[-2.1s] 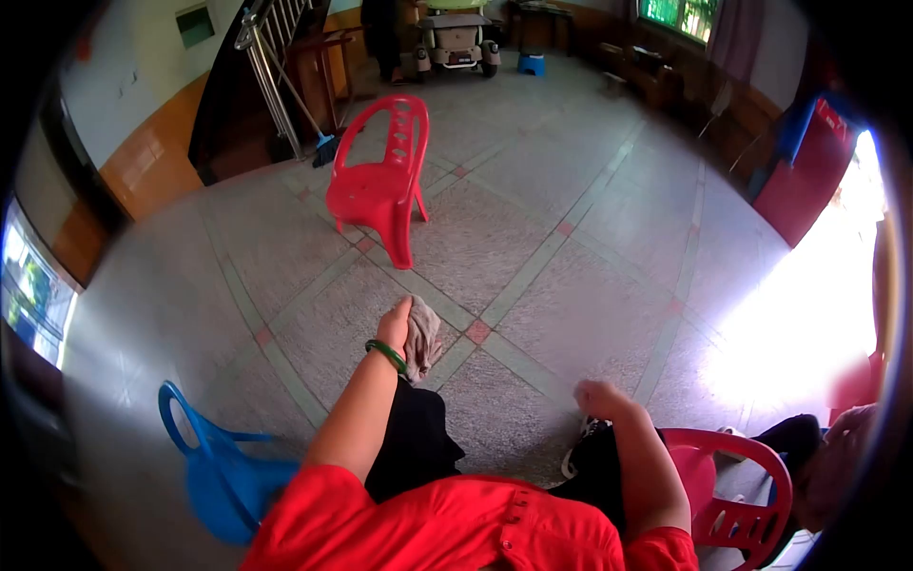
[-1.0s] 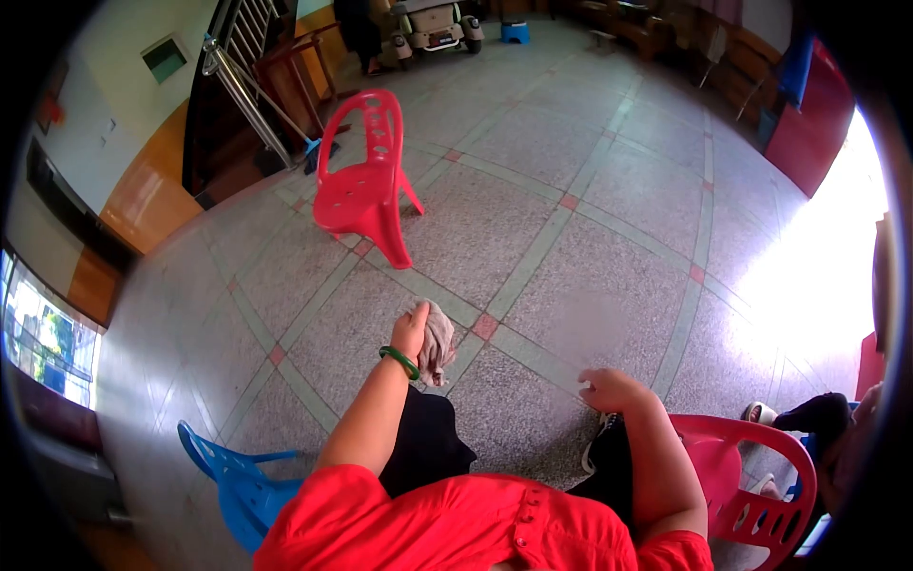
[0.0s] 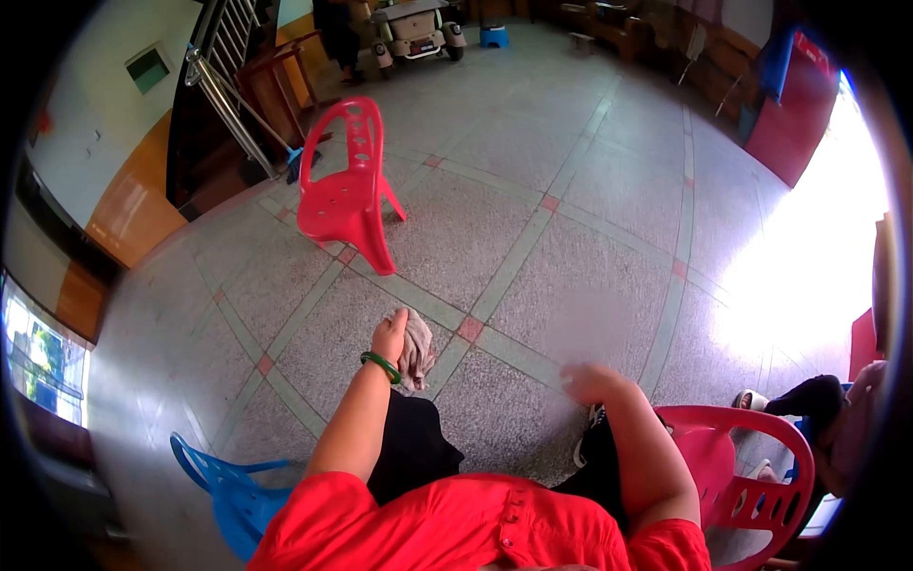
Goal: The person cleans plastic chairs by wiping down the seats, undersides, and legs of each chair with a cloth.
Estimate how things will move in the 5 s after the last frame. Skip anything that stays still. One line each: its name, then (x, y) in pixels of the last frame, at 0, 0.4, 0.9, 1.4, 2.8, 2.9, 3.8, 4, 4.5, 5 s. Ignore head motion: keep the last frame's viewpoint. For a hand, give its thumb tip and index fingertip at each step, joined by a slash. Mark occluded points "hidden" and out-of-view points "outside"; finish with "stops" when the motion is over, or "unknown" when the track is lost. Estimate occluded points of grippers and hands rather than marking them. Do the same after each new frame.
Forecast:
red plastic chair: (347, 193) (347, 193) (347, 193) (347, 193) (359, 197) (371, 198) (502, 327) (520, 347) (527, 339) (527, 339)
grey cleaning cloth: (415, 348) (416, 351) (415, 352) (422, 351) (393, 225) (403, 237) (481, 444) (468, 461) (440, 402) (455, 397)
left hand: (400, 308)/(407, 318) (400, 308)/(409, 321) (400, 310)/(407, 323) (412, 319)/(414, 326) (394, 198)/(381, 193) (404, 212)/(392, 203) (482, 435)/(495, 402) (479, 453)/(493, 421) (430, 363)/(424, 359) (466, 393)/(461, 386)
right hand: (564, 387)/(564, 376) (564, 389)/(564, 375) (565, 388)/(564, 375) (560, 387)/(565, 388) (564, 350)/(562, 331) (562, 356)/(562, 335) (586, 445)/(590, 434) (601, 436)/(602, 419) (676, 459)/(674, 452) (688, 470)/(689, 456)

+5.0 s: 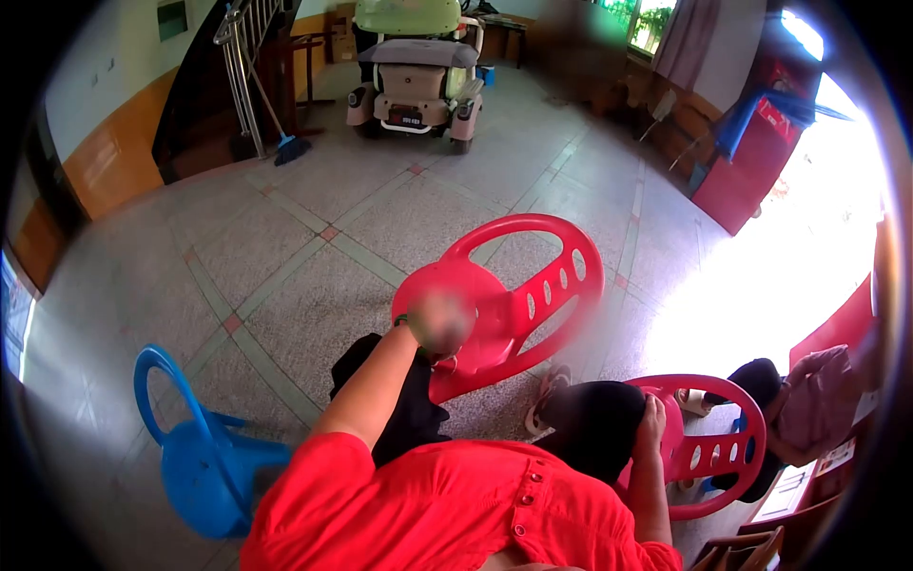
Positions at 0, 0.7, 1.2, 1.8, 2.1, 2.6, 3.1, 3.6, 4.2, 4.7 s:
grey cleaning cloth: (449, 331) (460, 340) (481, 348) (462, 350) (453, 348) (471, 351) (503, 353) (508, 338) (499, 330) (490, 326)
left hand: (460, 326)/(455, 322) (472, 338)/(479, 331) (501, 336)/(503, 333) (477, 338)/(477, 331) (468, 346)/(470, 338) (488, 345)/(488, 340) (519, 346)/(524, 336) (519, 322)/(510, 318) (512, 315)/(499, 316) (500, 312)/(497, 305)
right hand: (649, 396)/(646, 391) (593, 388)/(593, 388) (575, 447)/(569, 446) (561, 418)/(559, 408) (633, 335)/(621, 323) (795, 353)/(786, 354) (677, 289)/(674, 293) unknown

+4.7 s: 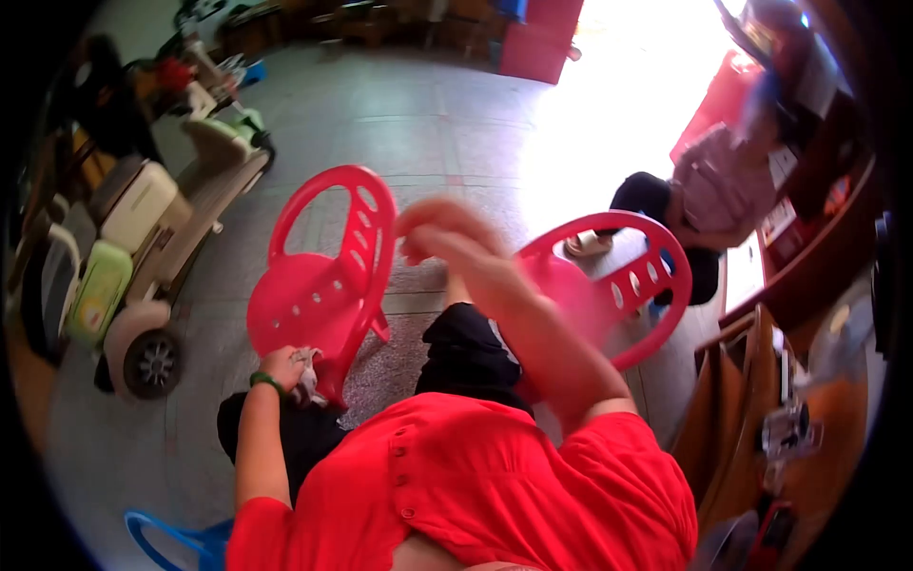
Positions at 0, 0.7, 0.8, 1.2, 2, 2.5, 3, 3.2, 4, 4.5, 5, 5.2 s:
grey cleaning cloth: (308, 380) (316, 372) (316, 375) (312, 377) (309, 393) (301, 423) (297, 456) (285, 467) (246, 505) (228, 514) (208, 534) (196, 541)
left hand: (304, 360)/(299, 354) (314, 352)/(310, 355) (312, 356)/(310, 356) (306, 357)/(305, 360) (311, 366)/(305, 366) (297, 398)/(292, 390) (290, 434)/(285, 424) unknown
right hand: (429, 241)/(414, 231) (424, 305)/(419, 305) (424, 302)/(417, 302) (443, 231)/(439, 208) (409, 309)/(399, 302) (437, 341)/(433, 333) (449, 394)/(442, 373) unknown

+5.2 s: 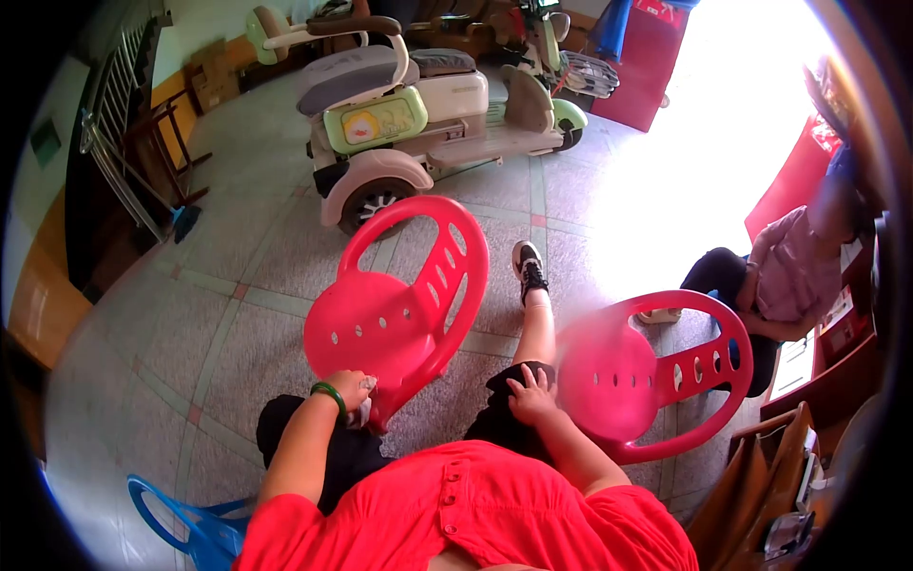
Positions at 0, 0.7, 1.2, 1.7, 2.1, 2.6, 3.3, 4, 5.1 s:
red plastic chair: (397, 313) (397, 313) (397, 313) (397, 313) (397, 313) (397, 313) (318, 301) (248, 264) (236, 269)
grey cleaning cloth: (361, 410) (284, 394) (271, 381) (296, 350) (290, 349) (290, 349) (280, 336) (201, 287) (199, 285)
left hand: (372, 384)/(363, 386) (272, 377)/(275, 374) (260, 345)/(266, 340) (276, 369)/(277, 350) (270, 390)/(270, 381) (275, 383)/(276, 377) (370, 339)/(360, 294) (235, 287)/(229, 263) (227, 355)/(231, 350)
right hand: (510, 400)/(511, 380) (454, 401)/(455, 390) (465, 402)/(470, 391) (487, 423)/(493, 411) (472, 421)/(479, 406) (460, 415)/(462, 401) (460, 362)/(467, 363) (473, 364)/(480, 367) (480, 361)/(488, 363)

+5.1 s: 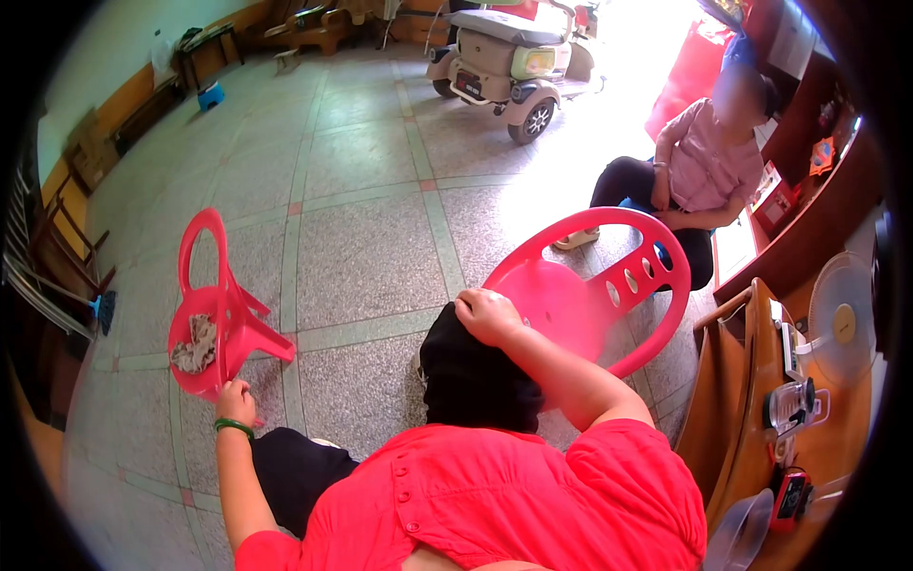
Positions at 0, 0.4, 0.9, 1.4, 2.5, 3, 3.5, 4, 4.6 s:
left hand: (243, 394)/(245, 388) (245, 396)/(246, 392) (247, 400)/(249, 397) (247, 404)/(248, 401) stops

